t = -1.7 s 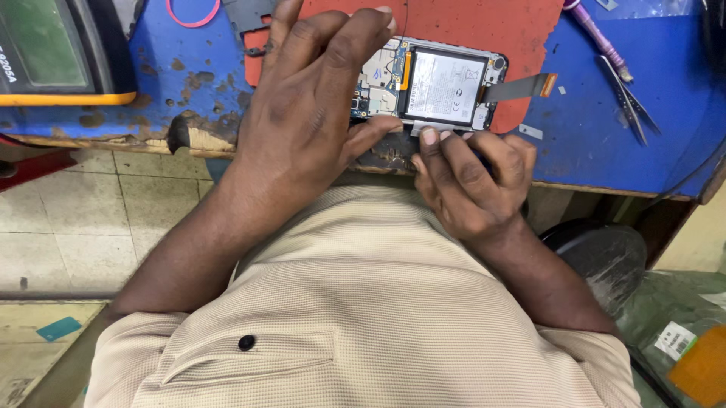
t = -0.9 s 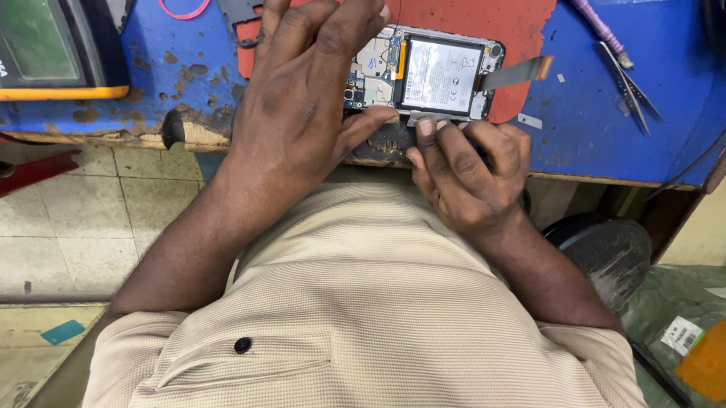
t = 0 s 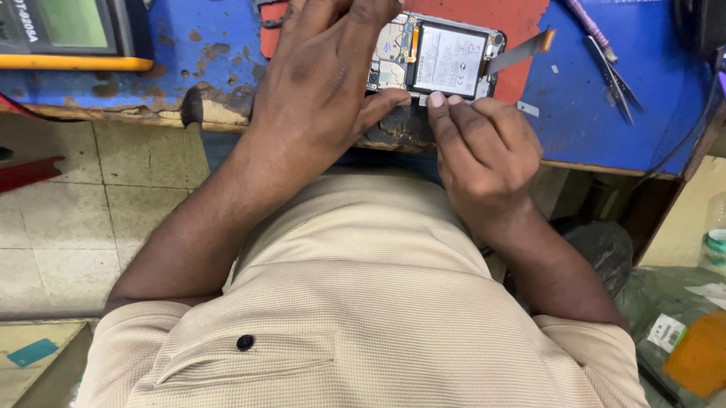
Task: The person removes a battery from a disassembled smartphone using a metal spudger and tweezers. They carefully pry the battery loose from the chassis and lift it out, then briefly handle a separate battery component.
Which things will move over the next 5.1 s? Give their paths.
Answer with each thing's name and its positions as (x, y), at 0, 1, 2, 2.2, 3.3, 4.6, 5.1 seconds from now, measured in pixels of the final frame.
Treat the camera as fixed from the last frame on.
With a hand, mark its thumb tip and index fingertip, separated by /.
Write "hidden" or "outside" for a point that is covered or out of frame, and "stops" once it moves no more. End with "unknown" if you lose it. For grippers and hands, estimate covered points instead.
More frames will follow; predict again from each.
opened smartphone with battery: (424, 57) (422, 50) (424, 39) (423, 30) stops
small flat metal blade: (437, 101) hidden hidden hidden outside outside outside
left hand: (402, 99)/outside (396, 95)/outside (469, 120)/(509, 74) (435, 133)/(458, 95) (398, 82)/outside (401, 90)/outside (401, 87)/outside
right hand: (438, 105)/(432, 95) (460, 96)/(470, 87) outside (456, 0)/outside outside outside outside

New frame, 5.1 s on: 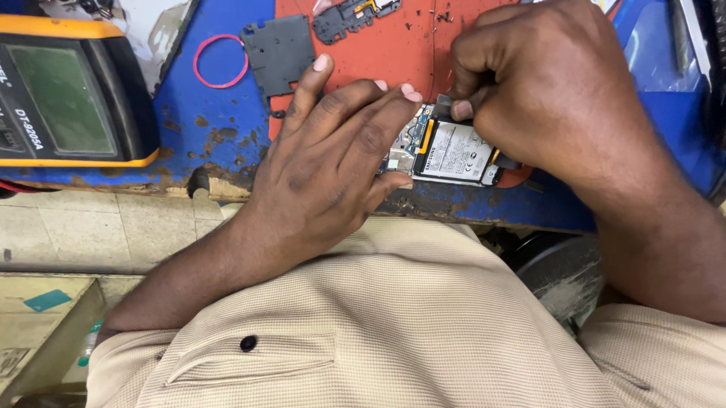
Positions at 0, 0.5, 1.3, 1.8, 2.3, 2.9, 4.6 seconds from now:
opened smartphone with battery: (430, 143) (432, 148) (447, 143) (446, 140) (447, 150) (449, 148) (435, 150)
small flat metal blade: (453, 108) (492, 144) (540, 116) (520, 108) (532, 146) (534, 136) (496, 148)
left hand: (406, 183)/(411, 99) (410, 187)/(411, 104) (418, 182)/(417, 95) (416, 183)/(408, 97) (416, 187)/(421, 98) (417, 184)/(430, 93) (409, 189)/(416, 96)
right hand: (462, 98)/(470, 91) (490, 116)/(504, 106) (518, 97)/(523, 100) (519, 90)/(509, 94) (527, 107)/(516, 102) (515, 103)/(513, 96) (481, 117)/(493, 94)

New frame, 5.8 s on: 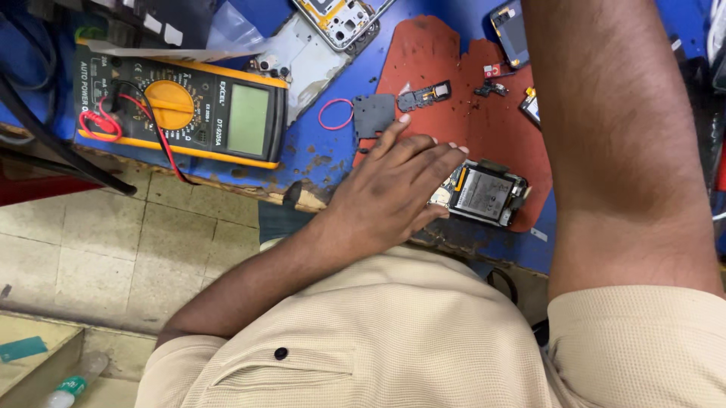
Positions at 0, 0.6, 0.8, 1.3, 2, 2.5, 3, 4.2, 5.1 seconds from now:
opened smartphone with battery: (470, 189) (466, 192) (462, 188) (456, 174) (455, 174) (472, 186) (472, 186) (472, 186) (469, 178)
small flat metal blade: (493, 167) (493, 167) (493, 167) (493, 167) (493, 167) (493, 167) (493, 167) (493, 167) (509, 149)
solvent bottle with metal flip cap: hidden hidden (565, 102) (530, 118) (527, 124) (565, 122) hidden hidden hidden
left hand: (444, 216)/(460, 151) (443, 221)/(458, 162) (457, 230)/(471, 182) (510, 256)/(545, 226) (508, 260)/(531, 237) (502, 278)/(519, 266) (423, 202)/(442, 186) (435, 191)/(451, 160) (441, 204)/(460, 149)

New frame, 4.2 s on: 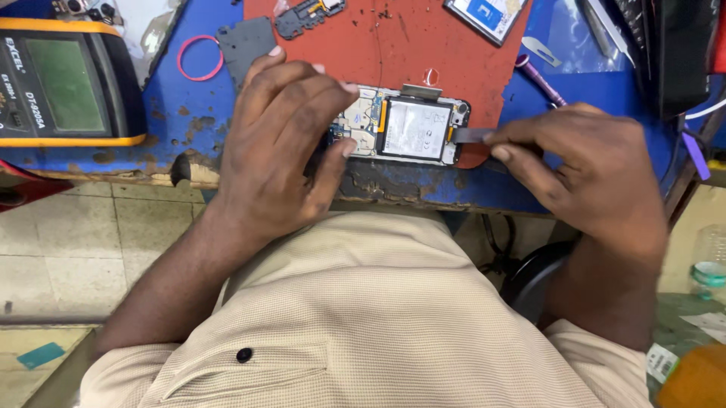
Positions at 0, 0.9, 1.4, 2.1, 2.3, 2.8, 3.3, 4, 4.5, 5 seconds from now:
opened smartphone with battery: (397, 125) (388, 115) stops
small flat metal blade: (421, 92) (416, 80) (416, 83) (417, 89) (415, 89) (415, 89) (410, 87) (402, 82) (402, 85) (409, 86)
left hand: (347, 138)/(347, 94) (367, 153)/(366, 80) (368, 153)/(364, 82) (366, 158)/(368, 79) (366, 158)/(367, 78) (367, 158)/(365, 75) (367, 158)/(366, 80) (366, 156)/(365, 79) (366, 159)/(364, 81) (370, 157)/(365, 75)
right hand: (491, 148)/(493, 134) (432, 82)/(426, 66) (433, 82)/(427, 66) (427, 78)/(420, 65) (428, 77)/(421, 68) (434, 77)/(424, 69) (426, 88)/(418, 70) (436, 109)/(409, 75) (441, 116)/(409, 77) (440, 104)/(419, 74)

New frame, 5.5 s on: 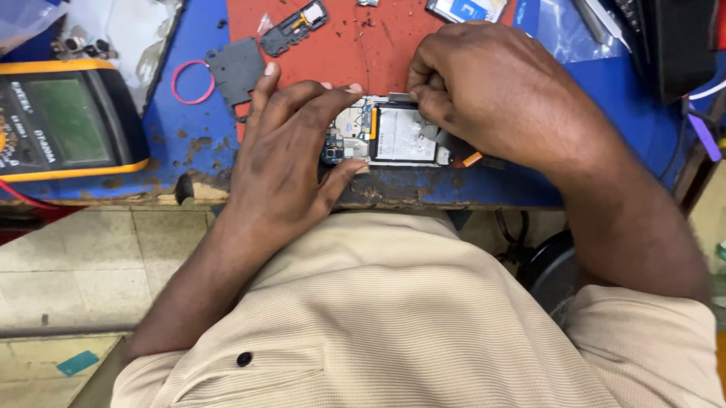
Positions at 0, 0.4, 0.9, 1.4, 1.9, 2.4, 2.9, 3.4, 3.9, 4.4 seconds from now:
small flat metal blade: (403, 99) (465, 46) (475, 78) stops
long silver tweezers: (608, 23) hidden hidden hidden (618, 7) (591, 8) (549, 9) (492, 41) (450, 30) (414, 20)
left hand: (363, 168)/(352, 90) (363, 169)/(351, 92) (362, 166)/(349, 89) (361, 168)/(347, 95) (357, 169)/(346, 98) (355, 167)/(344, 99) (358, 167)/(350, 100) (357, 169)/(348, 101) (353, 169)/(346, 100) (350, 173)/(348, 109)
right hand: (425, 100)/(429, 87) (493, 39)/(488, 32) (603, 32)/(602, 22) (587, 31)/(599, 14) (633, 21)/(622, 24) (673, 3)/(661, 6) (499, 47)/(501, 36) (414, 82)/(428, 59) (380, 86)/(397, 67) (389, 75)/(397, 47)

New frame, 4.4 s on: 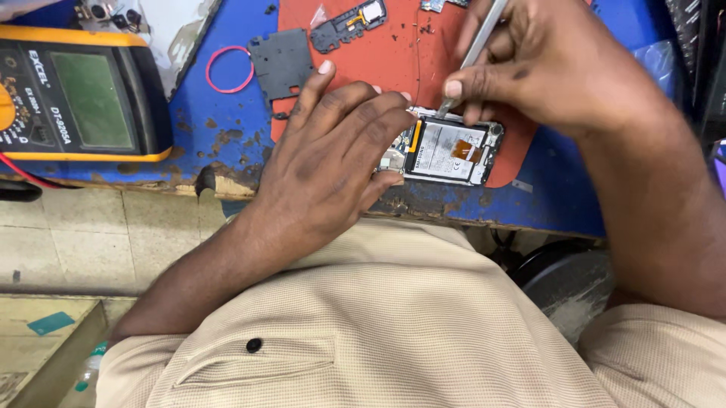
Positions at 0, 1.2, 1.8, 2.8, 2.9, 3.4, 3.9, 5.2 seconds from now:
long silver tweezers: (488, 25) (474, 38) (474, 39) (523, 55) (535, 60) (496, 48) (497, 47) (505, 58)
right hand: (452, 80)/(466, 51) (476, 18)/(476, 44) (467, 18)/(467, 28) (526, 36)/(526, 48) (528, 41)/(526, 53) (504, 30)/(493, 48) (504, 25)/(498, 36) (522, 60)/(511, 60)

